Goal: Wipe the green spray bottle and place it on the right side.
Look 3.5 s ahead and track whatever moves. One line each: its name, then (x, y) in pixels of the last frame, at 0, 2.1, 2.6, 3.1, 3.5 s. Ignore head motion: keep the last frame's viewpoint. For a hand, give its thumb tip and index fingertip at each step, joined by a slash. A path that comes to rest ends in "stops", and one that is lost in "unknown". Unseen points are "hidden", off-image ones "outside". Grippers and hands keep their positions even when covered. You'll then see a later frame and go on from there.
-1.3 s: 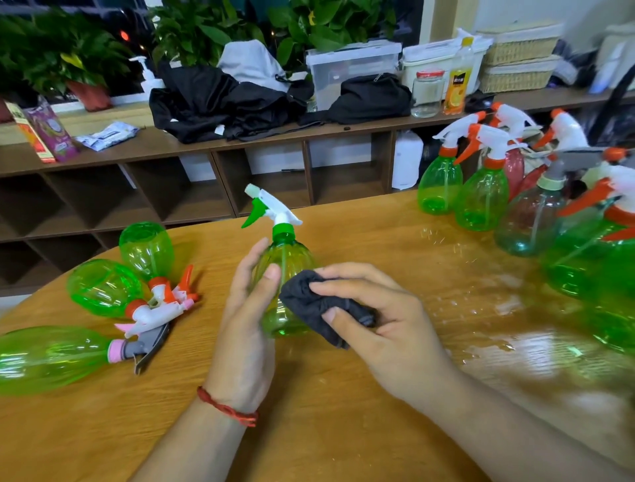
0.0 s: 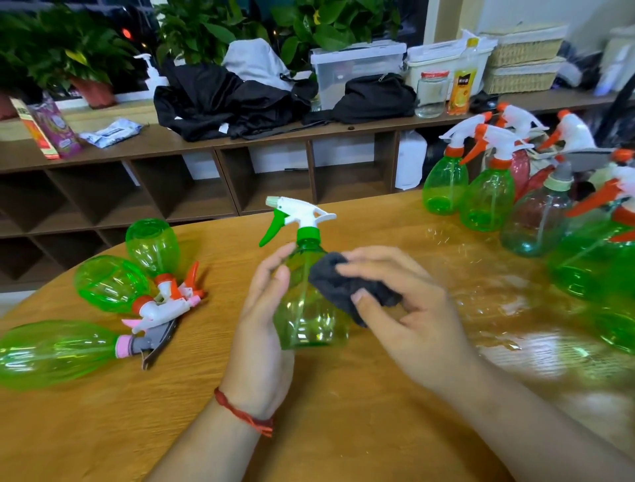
green spray bottle with white head and green trigger: (309, 275) hidden hidden (323, 279) (326, 283)
dark gray cloth: (344, 285) hidden hidden (342, 255) (349, 255)

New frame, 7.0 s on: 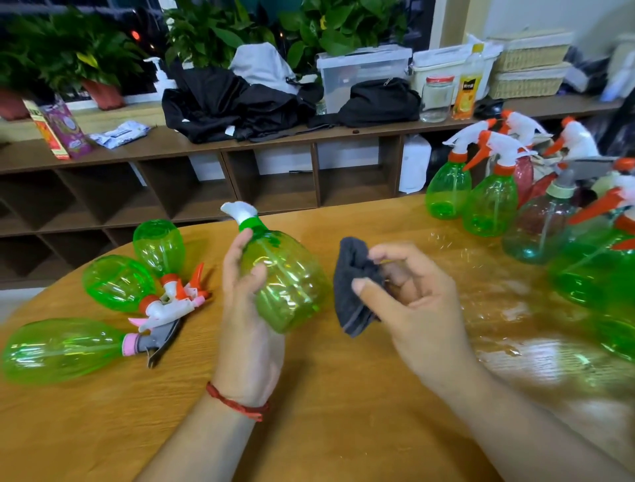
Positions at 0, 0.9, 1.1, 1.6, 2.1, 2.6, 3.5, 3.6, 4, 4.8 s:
green spray bottle with white head and green trigger: (278, 270) (337, 293) (329, 293) (333, 291) (325, 286) (306, 274) (323, 279) (316, 278) (323, 280) (292, 267)
dark gray cloth: (353, 284) (362, 230) (320, 237) (326, 219) (341, 220) (347, 247) (344, 202) (341, 211) (368, 248) (342, 280)
left hand: (271, 265)/(250, 229) (357, 335)/(335, 262) (346, 334)/(326, 265) (349, 333)/(328, 262) (348, 325)/(323, 255) (337, 310)/(301, 247) (348, 319)/(317, 249) (344, 318)/(312, 249) (345, 317)/(309, 244) (313, 282)/(286, 247)
right hand: (358, 282)/(366, 257) (367, 231)/(352, 211) (334, 246)/(312, 236) (340, 224)/(319, 214) (350, 216)/(328, 206) (352, 233)/(333, 222) (339, 192)/(330, 175) (332, 201)/(326, 183) (352, 221)/(356, 222) (336, 268)/(336, 243)

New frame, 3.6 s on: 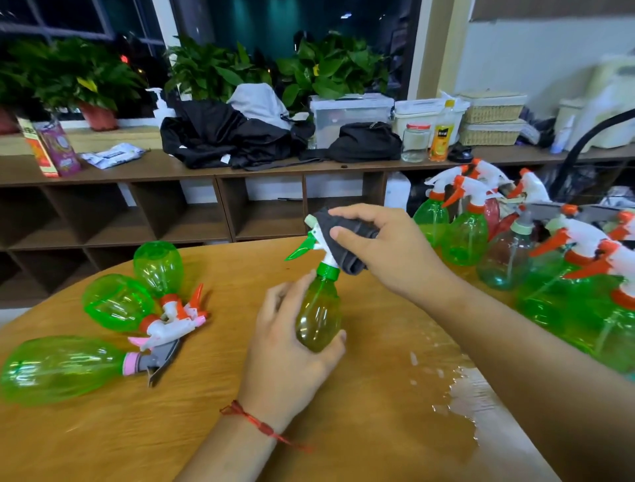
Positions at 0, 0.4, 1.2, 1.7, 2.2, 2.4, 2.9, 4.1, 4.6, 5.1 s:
green spray bottle with white head and green trigger: (320, 298) (326, 300) (300, 288) (319, 301) (313, 293) (308, 290) (301, 286) (306, 288) (389, 317) (462, 257)
dark gray cloth: (343, 240) (366, 273) (345, 300) (311, 246) (335, 231) (343, 226) (336, 236) (365, 265) (463, 325) (571, 316)
left hand: (345, 335)/(317, 272) (346, 335)/(314, 268) (320, 301)/(294, 270) (336, 308)/(309, 260) (321, 302)/(299, 257) (315, 301)/(293, 255) (310, 297)/(286, 252) (319, 305)/(286, 252) (408, 344)/(379, 265) (494, 278)/(455, 233)
right hand: (336, 230)/(331, 215) (352, 248)/(356, 250) (339, 289)/(339, 267) (321, 249)/(305, 233) (335, 236)/(328, 215) (349, 228)/(341, 207) (345, 238)/(330, 223) (365, 251)/(358, 232) (456, 298)/(455, 272) (576, 299)/(591, 270)

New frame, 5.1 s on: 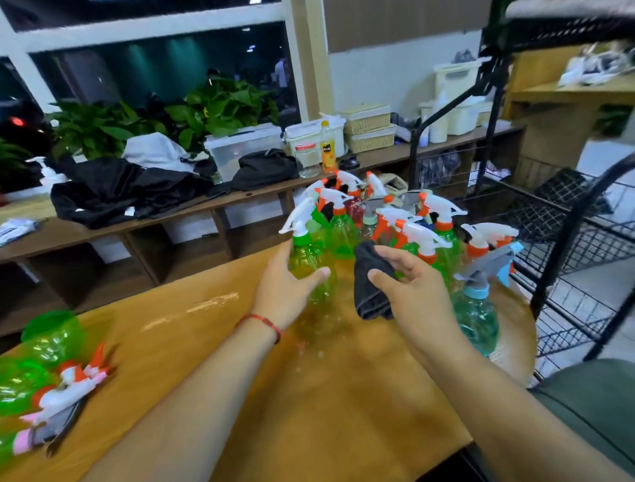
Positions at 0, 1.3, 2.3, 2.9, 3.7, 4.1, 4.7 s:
green spray bottle with white head and green trigger: (309, 256) (331, 245) stops
green spray bottle with gray head and pink trigger: (8, 447) outside (152, 334) (201, 306) hidden hidden (156, 317)
dark gray cloth: (371, 282) (55, 357) (154, 298) (217, 265) hidden hidden (167, 331)
left hand: (330, 267)/(302, 238) (50, 407)/(54, 369) (137, 378)/(127, 320) (178, 316)/(175, 289) unknown
right hand: (372, 268)/(373, 246) (55, 345)/(36, 314) (155, 288)/(138, 256) (225, 270)/(212, 248) unknown

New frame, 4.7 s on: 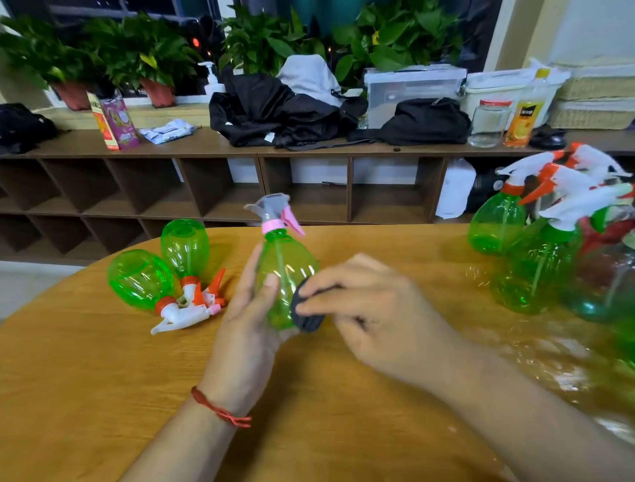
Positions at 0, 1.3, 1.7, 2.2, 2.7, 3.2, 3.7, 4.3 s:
green spray bottle with gray head and pink trigger: (284, 268) (304, 278) (318, 286) (327, 286) (298, 273) (313, 287) (275, 272) (283, 268)
dark gray cloth: (309, 306) (342, 271) (332, 264) (345, 259) (320, 283) (322, 266) (296, 307) (306, 289)
left hand: (279, 278)/(275, 240) (290, 279)/(310, 267) (295, 286)/(302, 254) (302, 283)/(311, 255) (274, 272)/(294, 254) (316, 294)/(309, 257) (261, 268)/(287, 260) (266, 271)/(263, 241)
right hand: (342, 299)/(304, 300) (346, 262)/(332, 229) (362, 263)/(329, 253) (372, 260)/(338, 245) (350, 282)/(315, 274) (347, 273)/(318, 245) (327, 301)/(300, 294) (333, 291)/(307, 275)

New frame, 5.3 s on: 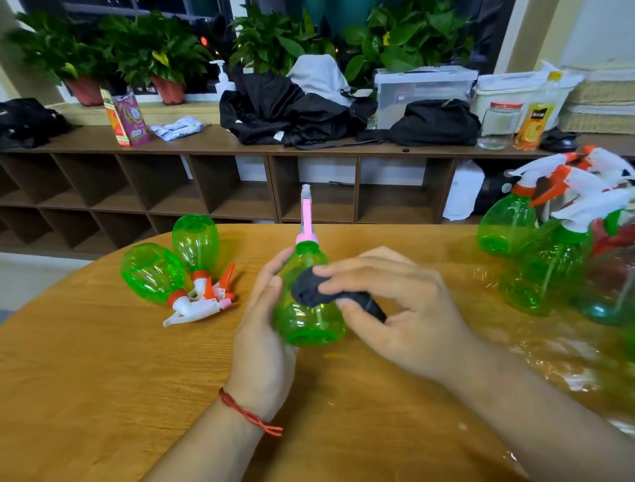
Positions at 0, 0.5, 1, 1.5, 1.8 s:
green spray bottle with gray head and pink trigger: (309, 278) (318, 281) (328, 285) (304, 278) (337, 291)
dark gray cloth: hidden hidden (339, 264) (318, 322) (342, 260)

